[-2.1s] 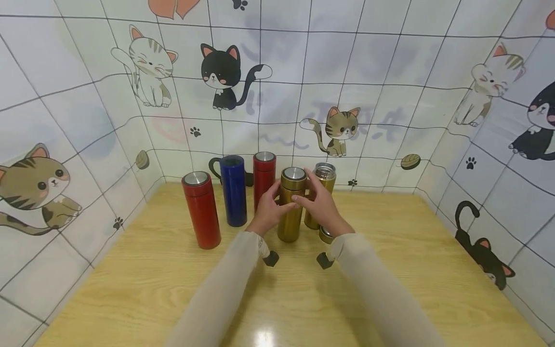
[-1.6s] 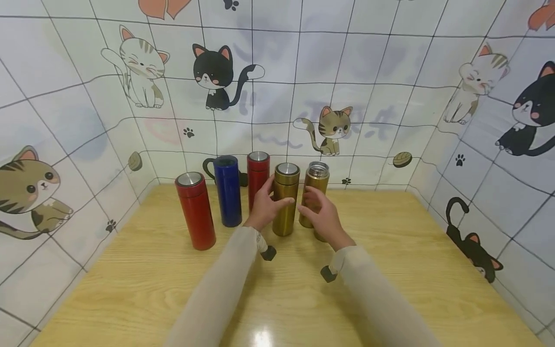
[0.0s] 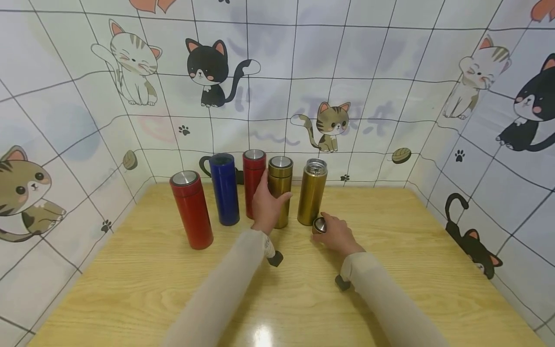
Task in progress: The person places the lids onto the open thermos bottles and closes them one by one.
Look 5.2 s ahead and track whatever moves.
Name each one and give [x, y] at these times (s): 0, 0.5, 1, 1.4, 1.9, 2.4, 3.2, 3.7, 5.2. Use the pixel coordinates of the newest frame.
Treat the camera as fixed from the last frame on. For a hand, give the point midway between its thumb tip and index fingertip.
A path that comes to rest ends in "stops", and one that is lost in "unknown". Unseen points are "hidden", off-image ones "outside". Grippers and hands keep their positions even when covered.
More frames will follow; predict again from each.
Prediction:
gold thermos bottle: [311, 193] [311, 193] [311, 193] [315, 190] [313, 188] [312, 192] [313, 200] [313, 202] [311, 210]
gold thermos lid with steel top: [320, 226] [320, 226] [320, 226] [322, 225] [322, 226] [326, 221] [335, 207] [340, 196] [322, 173]
left hand: [283, 180] [292, 187] [311, 194] [319, 187] [314, 184] [315, 188] [317, 193] [316, 196] [319, 200]
right hand: [320, 224] [322, 226] [322, 226] [322, 225] [325, 226] [329, 221] [339, 202] [344, 191] [321, 167]

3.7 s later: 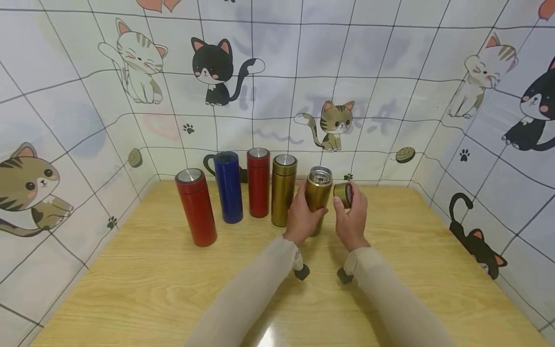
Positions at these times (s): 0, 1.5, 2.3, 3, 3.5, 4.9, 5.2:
gold thermos lid with steel top: [343, 195] [326, 171] [323, 175] stops
right hand: [347, 189] [325, 166] [320, 174] [321, 174] [320, 173] [326, 173] [325, 176]

